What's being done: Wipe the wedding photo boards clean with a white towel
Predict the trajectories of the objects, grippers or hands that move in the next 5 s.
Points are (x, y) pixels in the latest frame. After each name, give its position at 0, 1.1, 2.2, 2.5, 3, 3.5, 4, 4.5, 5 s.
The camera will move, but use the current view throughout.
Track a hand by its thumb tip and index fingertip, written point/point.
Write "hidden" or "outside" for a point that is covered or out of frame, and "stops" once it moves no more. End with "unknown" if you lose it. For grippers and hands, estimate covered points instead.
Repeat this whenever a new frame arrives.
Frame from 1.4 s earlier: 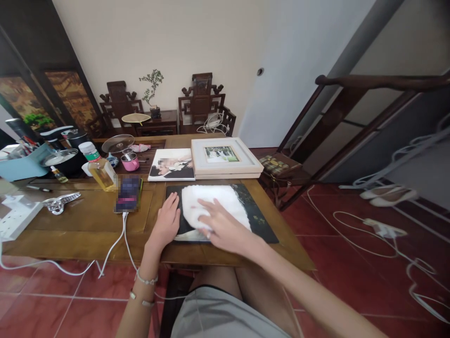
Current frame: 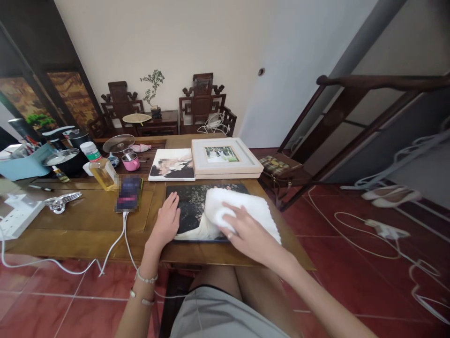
white towel: (241, 213) (203, 192) (249, 188) (253, 204) (253, 209) (250, 197) (257, 222) (244, 195) (248, 213)
right hand: (222, 227)/(219, 230) (186, 188)/(185, 193) (237, 190)/(245, 199) (242, 216)/(253, 225) (247, 226)/(250, 231) (241, 211)/(250, 219) (250, 244)/(254, 250) (234, 208)/(240, 215) (240, 230)/(244, 237)

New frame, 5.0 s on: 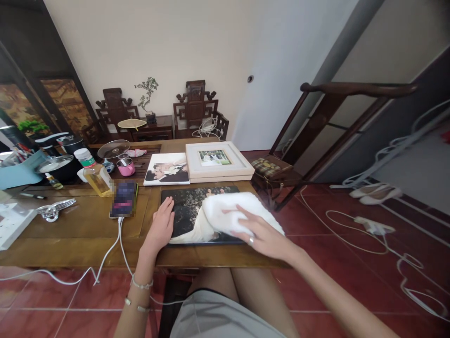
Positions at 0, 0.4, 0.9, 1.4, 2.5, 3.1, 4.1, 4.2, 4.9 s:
white towel: (240, 214) (228, 192) (231, 223) (218, 203) (229, 235) (211, 195) (206, 195) (210, 209) (197, 191)
right hand: (234, 232)/(238, 238) (218, 202)/(220, 207) (228, 246)/(227, 252) (220, 221)/(213, 227) (222, 262)/(218, 269) (213, 212)/(196, 211) (204, 212)/(191, 212) (210, 227)/(195, 226) (192, 203)/(184, 204)

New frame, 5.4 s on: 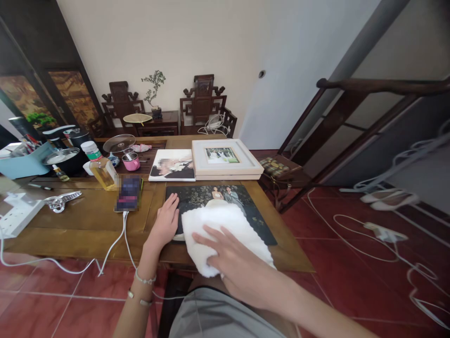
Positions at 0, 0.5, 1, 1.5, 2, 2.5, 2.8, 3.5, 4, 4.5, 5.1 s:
white towel: (225, 238) (211, 203) (221, 228) (188, 186) (231, 189) (256, 209) (265, 235) (253, 200) (268, 231) (243, 188) (257, 232)
right hand: (229, 268)/(210, 270) (201, 220)/(188, 214) (221, 255)/(202, 252) (180, 191)/(175, 194) (233, 202)/(227, 206) (265, 235)/(248, 236) (281, 265)/(254, 265) (262, 220)/(244, 217) (281, 255)/(262, 257) (248, 200)/(243, 204) (271, 260)/(250, 261)

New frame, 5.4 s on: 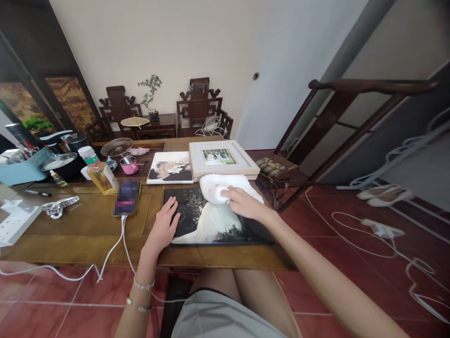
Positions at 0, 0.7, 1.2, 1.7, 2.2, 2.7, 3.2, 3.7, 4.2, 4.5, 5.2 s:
white towel: (229, 190) (239, 221) (226, 205) (223, 211) (221, 214) (212, 192) (225, 236) (216, 194) (214, 237) (226, 211) (207, 192)
right hand: (233, 205)/(222, 207) (249, 247)/(235, 251) (225, 225)/(213, 226) (225, 232)/(213, 232) (218, 239)/(204, 237) (207, 208)/(196, 206) (225, 268)/(206, 266) (206, 207)/(197, 203) (221, 272)/(204, 274) (222, 228)/(212, 230) (207, 202)/(204, 205)

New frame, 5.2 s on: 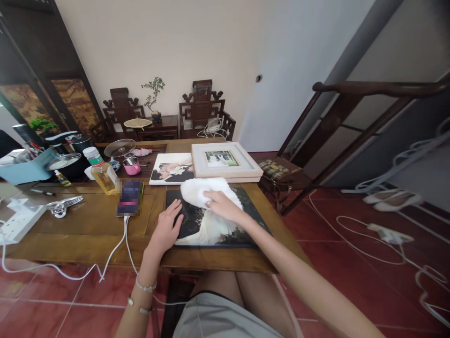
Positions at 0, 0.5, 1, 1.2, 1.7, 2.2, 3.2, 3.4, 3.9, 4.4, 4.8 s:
white towel: (210, 193) (248, 213) (250, 211) (247, 191) (264, 235) (253, 204) (245, 190) (250, 201) (251, 221) (233, 211) (228, 219)
right hand: (210, 203)/(207, 207) (253, 235)/(245, 237) (256, 228)/(254, 232) (246, 204)/(247, 206) (274, 268)/(262, 269) (254, 220)/(250, 224) (248, 202)/(251, 204) (251, 213)/(251, 215) (267, 246)/(257, 250) (243, 236)/(230, 240) (240, 243)/(227, 249)

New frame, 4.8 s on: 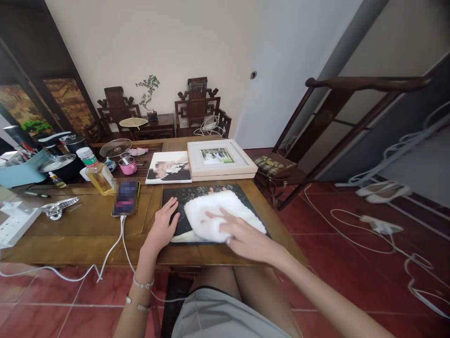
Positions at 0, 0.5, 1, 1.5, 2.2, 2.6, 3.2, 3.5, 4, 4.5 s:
white towel: (222, 216) (215, 210) (232, 203) (213, 222) (215, 189) (221, 229) (203, 192) (218, 236) (216, 200) (216, 228)
right hand: (234, 239)/(221, 244) (216, 235)/(203, 236) (229, 219)/(218, 220) (211, 247)/(197, 247) (209, 203)/(201, 202) (223, 254)/(208, 256) (196, 205)/(188, 204) (218, 266)/(202, 267) (202, 216)/(193, 212) (217, 257)/(203, 257)

